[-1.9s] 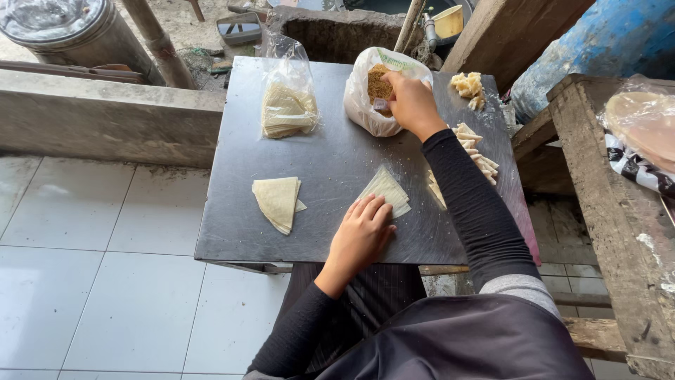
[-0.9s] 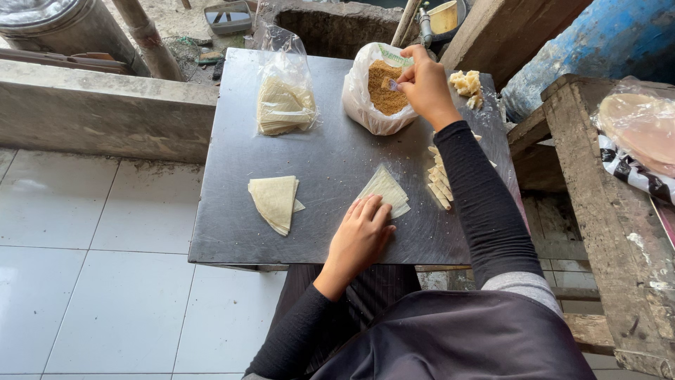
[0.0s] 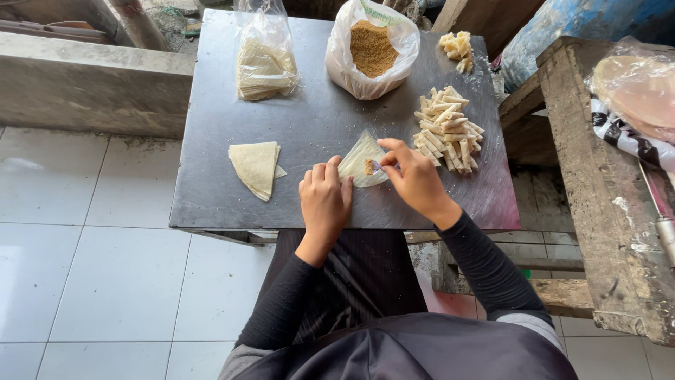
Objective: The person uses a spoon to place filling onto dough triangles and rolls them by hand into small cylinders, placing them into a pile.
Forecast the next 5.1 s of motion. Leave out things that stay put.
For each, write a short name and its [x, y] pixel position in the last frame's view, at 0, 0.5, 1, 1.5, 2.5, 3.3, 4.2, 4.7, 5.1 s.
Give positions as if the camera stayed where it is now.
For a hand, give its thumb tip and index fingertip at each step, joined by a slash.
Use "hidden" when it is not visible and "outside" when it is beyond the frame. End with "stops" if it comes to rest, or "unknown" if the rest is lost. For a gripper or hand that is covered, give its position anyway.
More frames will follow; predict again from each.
small plastic spoon: [376, 166] [367, 174] [376, 177] [390, 99] [370, 66] stops
left hand: [349, 178]/[337, 158] [350, 179]/[339, 159] [349, 179]/[338, 159] [349, 180]/[336, 159] [352, 180]/[344, 155] [362, 183]/[362, 156] [356, 169]/[358, 143] [360, 165]/[359, 133] [363, 162]/[361, 132]
right hand: [384, 166]/[382, 141] [376, 170]/[364, 152] [384, 169]/[372, 151] [405, 95]/[400, 80] [392, 176]/[398, 147] [375, 174]/[380, 152] [367, 187]/[384, 136] [371, 166]/[372, 129] [371, 165]/[369, 130]

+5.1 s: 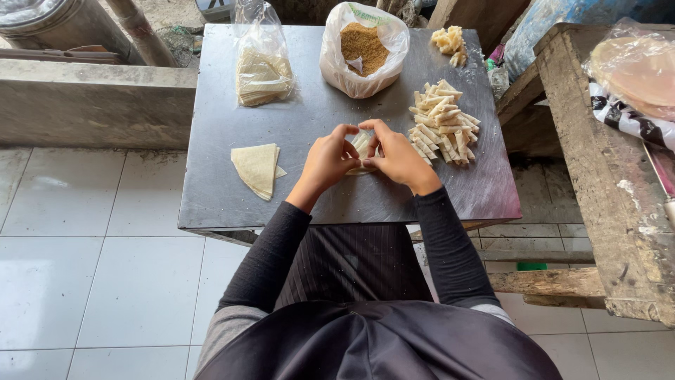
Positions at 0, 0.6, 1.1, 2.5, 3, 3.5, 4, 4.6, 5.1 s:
dough wrapper for a small roll: [362, 154] [362, 156] [367, 155] [361, 159] [364, 156] [361, 152] [365, 165] [447, 128] hidden
left hand: [358, 160]/[355, 131] [363, 160]/[352, 144] [354, 161]/[363, 150] [351, 159]/[354, 140] [357, 163]/[357, 139] [350, 148]/[337, 112] [329, 153]/[308, 119] [333, 174]/[313, 145] [340, 176]/[320, 143]
right hand: [366, 162]/[362, 129] [366, 163]/[370, 133] [369, 167]/[369, 136] [363, 159]/[366, 125] [370, 160]/[373, 131] [364, 149]/[381, 118] [367, 167]/[368, 135] [440, 130]/[452, 107] [441, 143]/[443, 115]

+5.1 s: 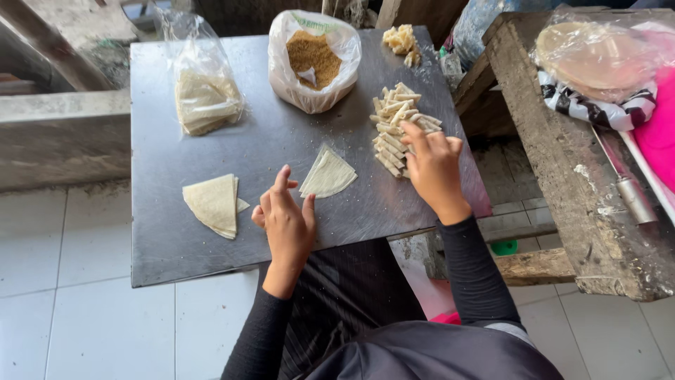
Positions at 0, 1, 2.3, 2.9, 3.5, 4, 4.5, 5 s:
small filled dough roll: hidden [377, 181] [394, 263] [397, 304] [386, 307] [388, 300] [375, 275] hidden
left hand: [310, 198]/[283, 169] [378, 185]/[354, 157] [395, 283]/[360, 220] [395, 322]/[365, 252] [387, 326]/[357, 261] [394, 308]/[349, 267] [381, 280]/[341, 239] [384, 145]/[394, 124]
right hand: [407, 151]/[405, 125] [382, 191]/[405, 153] [423, 257]/[406, 259] [420, 300]/[414, 315] [432, 322]/[451, 282] [403, 309]/[428, 276] [384, 274]/[406, 270] [413, 165]/[420, 137]

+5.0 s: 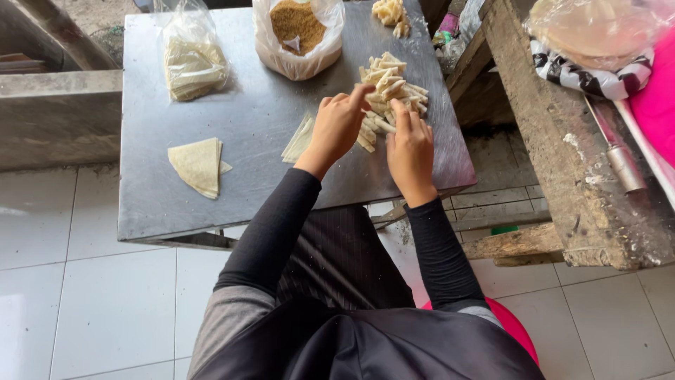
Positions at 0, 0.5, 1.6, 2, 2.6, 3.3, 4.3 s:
small filled dough roll: hidden hidden [367, 179] [352, 197] [334, 199] [326, 192] [323, 199]
left hand: [363, 110]/[371, 87] [363, 113]/[372, 87] [367, 171]/[350, 135] [351, 205]/[330, 168] [333, 200]/[309, 174] [328, 185]/[317, 159] [322, 191]/[315, 159]
right hand: [392, 129]/[395, 98] [405, 142]/[423, 111] [376, 181]/[408, 145] [353, 203]/[383, 171] [358, 213]/[377, 176] [339, 228]/[338, 184] [354, 222]/[354, 200]

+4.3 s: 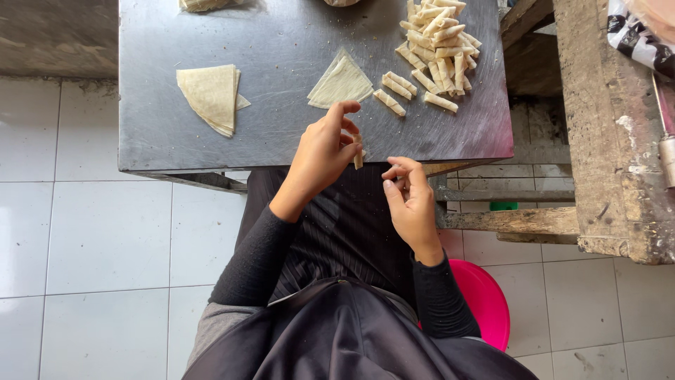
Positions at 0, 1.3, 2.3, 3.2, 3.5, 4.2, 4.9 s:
dough wrapper for a small roll: [441, 102] [441, 102] [451, 96] [402, 147] [399, 160] [459, 73] hidden
left hand: [358, 143]/[356, 104] [401, 98]/[422, 47] [448, 54]/[481, 13] [436, 71]/[451, 12] [412, 81]/[417, 20] [418, 91]/[430, 63] [336, 78]/[328, 47]
right hand: [385, 182]/[390, 158] [452, 71]/[475, 32] [466, 98]/[485, 64] [421, 135]/[448, 102] [404, 162]/[414, 139] [451, 66]/[476, 40] [418, 95]/[417, 56]

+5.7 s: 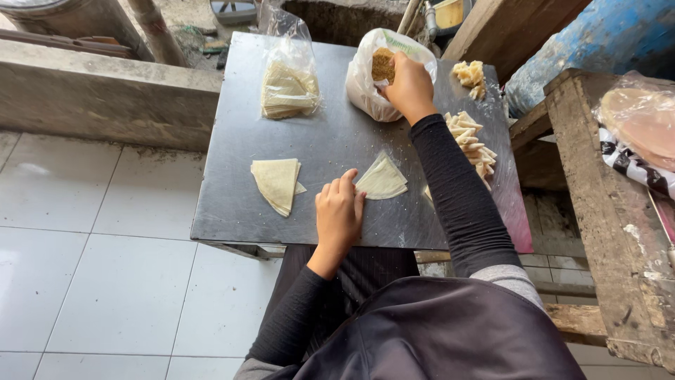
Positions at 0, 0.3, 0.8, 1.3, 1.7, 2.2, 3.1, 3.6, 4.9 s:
small plastic spoon: [381, 83] [389, 72] [385, 73] [416, 78] [400, 174] [388, 193] [399, 124] [404, 89] [395, 96]
left hand: [362, 192]/[354, 171] [362, 194]/[354, 170] [364, 194]/[355, 170] [365, 194]/[356, 171] [361, 192]/[360, 171] [364, 192]/[357, 172] [368, 194]/[365, 171] [371, 194]/[374, 169] [375, 190]/[376, 166]
right hand: [383, 89]/[394, 64] [403, 62]/[400, 58] [391, 75]/[396, 75] [426, 82]/[431, 80] [413, 174]/[413, 152] [395, 186]/[386, 173] [400, 180]/[395, 175] [415, 81]/[419, 75] [403, 196]/[418, 170]

